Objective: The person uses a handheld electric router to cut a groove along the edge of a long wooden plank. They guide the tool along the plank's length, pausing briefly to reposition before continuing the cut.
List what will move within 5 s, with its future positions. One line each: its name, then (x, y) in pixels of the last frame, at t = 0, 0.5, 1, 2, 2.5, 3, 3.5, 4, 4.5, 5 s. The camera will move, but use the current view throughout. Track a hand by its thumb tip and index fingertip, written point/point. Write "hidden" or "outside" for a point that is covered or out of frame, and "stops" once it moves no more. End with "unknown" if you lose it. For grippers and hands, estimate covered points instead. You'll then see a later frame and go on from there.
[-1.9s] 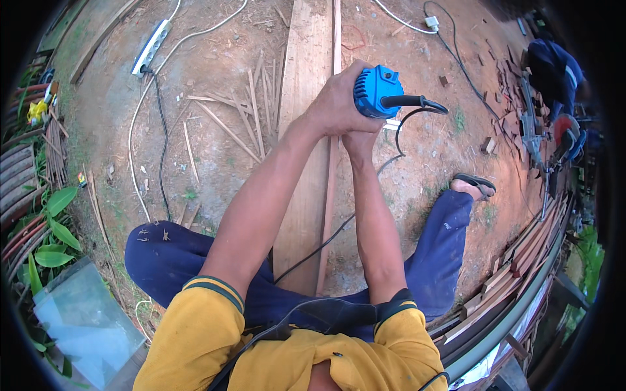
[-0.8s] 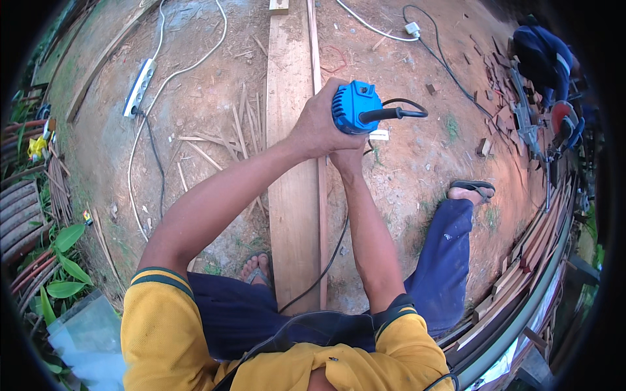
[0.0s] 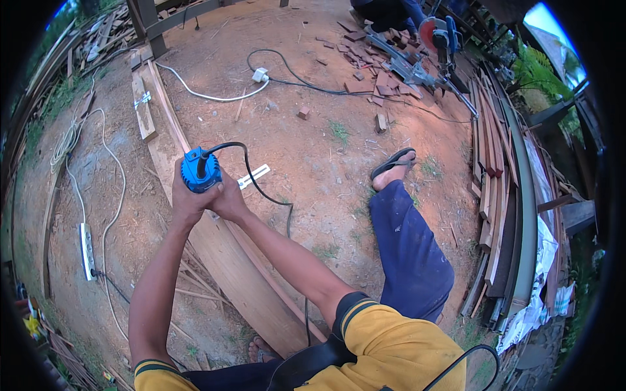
blue and silver handheld electric router: (202, 171) (272, 214) (339, 295) (335, 280) (316, 275) (316, 281) (348, 262) (386, 279) (429, 273) (405, 255)
left hand: (221, 185)/(198, 157) (297, 247)/(255, 192) (382, 305)/(371, 284) (441, 376)/(443, 366) (404, 367)/(405, 359) outside outside unknown
right hand: (194, 200)/(204, 172) (233, 240)/(243, 206) (295, 307)/(309, 258) (305, 313)/(315, 284) (288, 310)/(297, 277) (289, 309)/(297, 282) (312, 288)/(322, 257) (335, 306)/(360, 270) (422, 280)/(422, 252) (410, 257)/(396, 238)

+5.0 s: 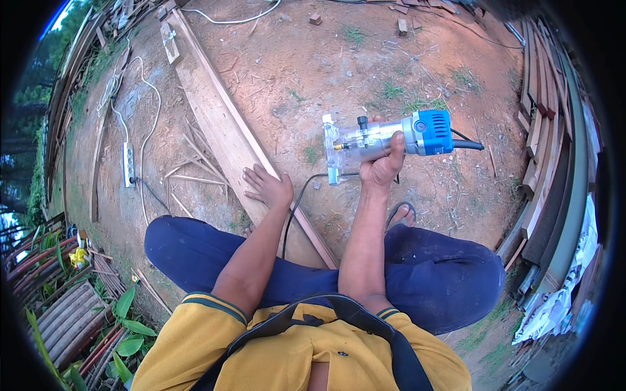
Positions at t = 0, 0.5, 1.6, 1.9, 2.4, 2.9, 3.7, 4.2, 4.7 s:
blue and silver handheld electric router: (399, 138) (375, 119) (344, 110) (354, 132) (402, 202) (407, 234) (412, 230) (416, 336) (461, 335)
left hand: (286, 175)/(253, 167) (285, 191)/(255, 176) (282, 187)/(254, 178) (282, 188)/(255, 172) (286, 165)/(256, 153) (286, 162)/(252, 154) (302, 201)/(275, 172) (317, 202)/(290, 167) (311, 191)/(292, 166)
right hand: (401, 137)/(391, 120) (381, 121)/(364, 112) (355, 117)/(325, 110) (367, 142)/(336, 127) (415, 224)/(390, 175) (408, 258)/(402, 201) (404, 249)/(406, 199) (413, 390)/(431, 315) (468, 371)/(482, 315)

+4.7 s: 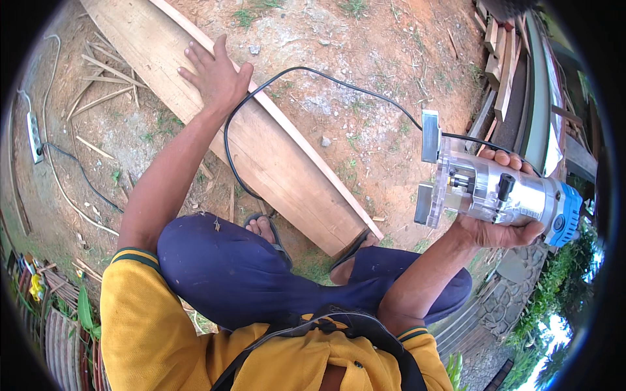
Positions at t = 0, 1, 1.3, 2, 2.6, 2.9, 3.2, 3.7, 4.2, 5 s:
blue and silver handheld electric router: (514, 197) (491, 268) (499, 240) (451, 183) (523, 148) (470, 66) (419, 54) (310, 31) (290, 21) (268, 16)
left hand: (247, 62)/(219, 35) (262, 76)/(237, 52) (315, 121)/(312, 70) (458, 212)/(505, 201) (516, 189)/(556, 171) (437, 230)/(465, 205) (339, 173)/(339, 152) (321, 175)/(323, 152) (323, 166)/(327, 152) (327, 162)/(328, 154)
right hand: (538, 241)/(531, 167) (495, 281)/(503, 264) (495, 255)/(515, 232) (398, 189)/(423, 132) (445, 126)/(467, 88) (420, 82)/(436, 38) (374, 65)/(391, 28) (270, 61)/(277, 22) (249, 52)/(258, 16) (232, 43)/(244, 11)

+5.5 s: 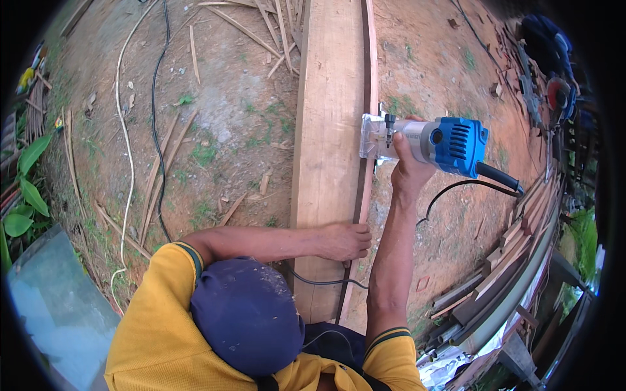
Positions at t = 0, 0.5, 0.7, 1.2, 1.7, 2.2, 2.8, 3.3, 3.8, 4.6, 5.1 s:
blue and silver handheld electric router: (433, 143) (428, 141) (426, 141) (427, 123) (425, 94) (423, 53) (421, 97) (426, 63) (411, 1) (482, 188) (464, 363)
left hand: (353, 254)/(357, 250) (353, 256)/(358, 250) (353, 254)/(358, 250) (348, 257)/(359, 252) (351, 259)/(356, 253) (347, 259)/(355, 253) (339, 262)/(353, 251) (349, 260)/(354, 255) (350, 258)/(356, 253) (338, 263)/(353, 247) (332, 242)/(361, 227)
right hand: (396, 131)/(420, 119) (390, 132)/(416, 117) (388, 132)/(414, 116) (389, 113)/(415, 102) (388, 84)/(410, 77) (386, 48)/(406, 45) (384, 93)/(407, 84) (388, 56)/(410, 53) outside (448, 174)/(470, 160) (462, 357)/(478, 350)

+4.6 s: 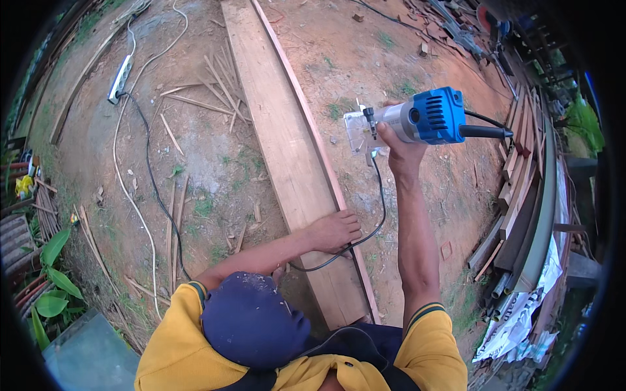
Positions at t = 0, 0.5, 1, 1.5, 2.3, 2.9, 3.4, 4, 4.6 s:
blue and silver handheld electric router: (416, 120) (518, 294) (504, 295) (492, 290) (392, 211) (388, 202) (392, 199) (390, 203) (383, 196)
left hand: (348, 256)/(355, 236) (334, 239)/(352, 215) (309, 296)/(331, 257) (326, 338)/(330, 329) (365, 309)/(370, 293) (372, 301)/(373, 296) (376, 302)/(376, 296) stops
right hand: (378, 127)/(395, 107) (512, 288)/(526, 273) (497, 289)/(511, 275) (480, 285)/(497, 270) (365, 219)/(379, 198) (358, 209)/(373, 190) (362, 206)/(380, 183) (358, 210)/(373, 188) (352, 202)/(367, 182)

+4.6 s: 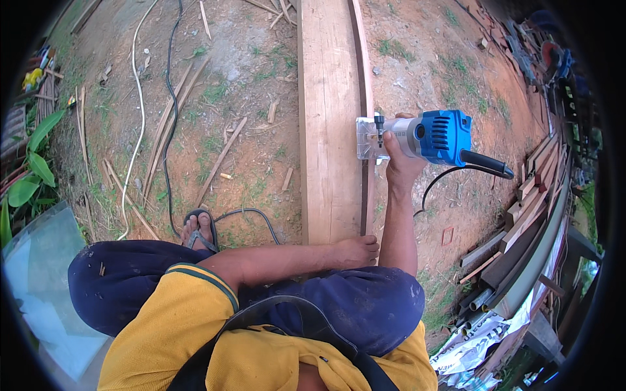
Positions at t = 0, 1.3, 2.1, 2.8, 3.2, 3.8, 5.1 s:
blue and silver handheld electric router: (421, 137) (412, 61) (411, 60) (417, 91) (401, 22) (409, 69) (484, 230)
left hand: (365, 267)/(367, 261) (354, 268)/(366, 264) (351, 260)/(363, 256) (364, 263)/(374, 263) (363, 259)/(369, 264) (367, 249)/(371, 256) (345, 272)/(368, 252)
right hand: (385, 131)/(407, 117) (376, 60)/(397, 54) (376, 62)/(395, 57) (379, 91)/(401, 81) (366, 26)/(387, 23) (374, 70)/(394, 62) (459, 213)/(487, 199)

